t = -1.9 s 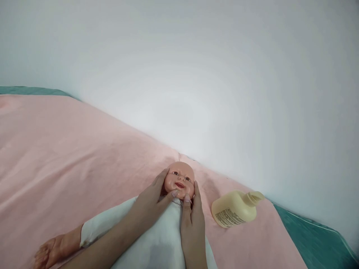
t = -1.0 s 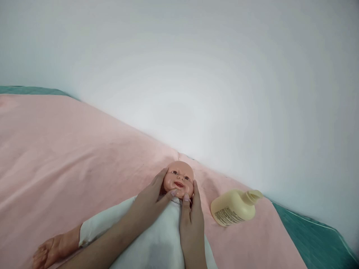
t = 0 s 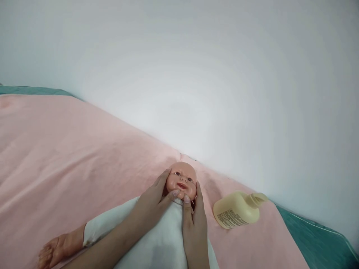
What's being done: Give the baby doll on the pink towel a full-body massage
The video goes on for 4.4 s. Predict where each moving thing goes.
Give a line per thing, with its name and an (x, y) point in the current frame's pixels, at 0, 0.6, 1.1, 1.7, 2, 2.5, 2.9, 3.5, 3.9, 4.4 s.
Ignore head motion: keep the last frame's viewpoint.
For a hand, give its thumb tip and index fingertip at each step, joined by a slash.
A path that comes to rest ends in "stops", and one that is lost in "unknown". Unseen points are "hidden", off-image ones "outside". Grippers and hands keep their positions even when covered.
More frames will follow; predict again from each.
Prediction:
baby doll in white clothes: (169, 232) (169, 232) (169, 232) (168, 231) (168, 231) (169, 232) (168, 231) (167, 229) (167, 229) (158, 233)
left hand: (176, 187)/(171, 168) (173, 184)/(171, 168) (175, 186)/(170, 168) (175, 186)/(171, 168) (172, 182)/(170, 168) (176, 188)/(171, 168) (173, 184)/(171, 169) (172, 183)/(171, 168) (173, 184)/(171, 168) (172, 184)/(164, 163)
right hand: (189, 192)/(197, 182) (193, 193)/(198, 182) (190, 192)/(198, 182) (190, 193)/(198, 182) (193, 194)/(197, 182) (188, 192)/(198, 182) (192, 194)/(197, 182) (191, 194)/(198, 182) (190, 194)/(198, 182) (204, 200)/(209, 183)

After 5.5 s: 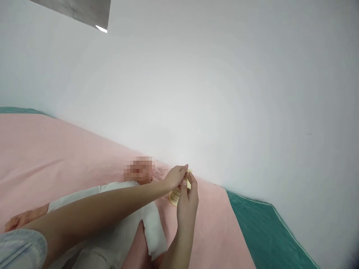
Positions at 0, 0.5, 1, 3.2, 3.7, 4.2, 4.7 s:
baby doll in white clothes: (121, 226) (121, 226) (121, 226) (122, 217) (122, 213) (124, 224) (122, 221)
left hand: (195, 169)/(193, 167) (180, 176)/(180, 172) (115, 192)/(118, 165) (114, 180)/(123, 181) (108, 223)/(124, 223) (120, 201)/(126, 181) (110, 182)/(121, 178)
right hand: (187, 178)/(189, 170) (177, 172)/(175, 165) (125, 173)/(126, 162) (90, 233)/(101, 206) (119, 201)/(142, 176) (118, 165)/(136, 155) (93, 238)/(109, 201)

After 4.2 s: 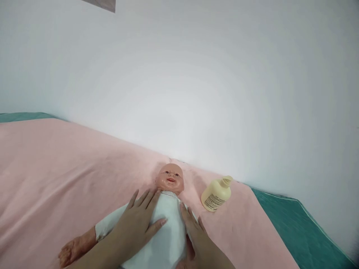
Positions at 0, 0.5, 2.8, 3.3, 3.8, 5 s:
left hand: (163, 218)/(162, 193) (148, 197)/(155, 190) (115, 222)/(124, 209) unknown
right hand: (147, 174)/(161, 160) outside/(154, 222) (152, 179)/(156, 168) (163, 181)/(165, 170) (216, 242)/(211, 236) outside/(235, 263)

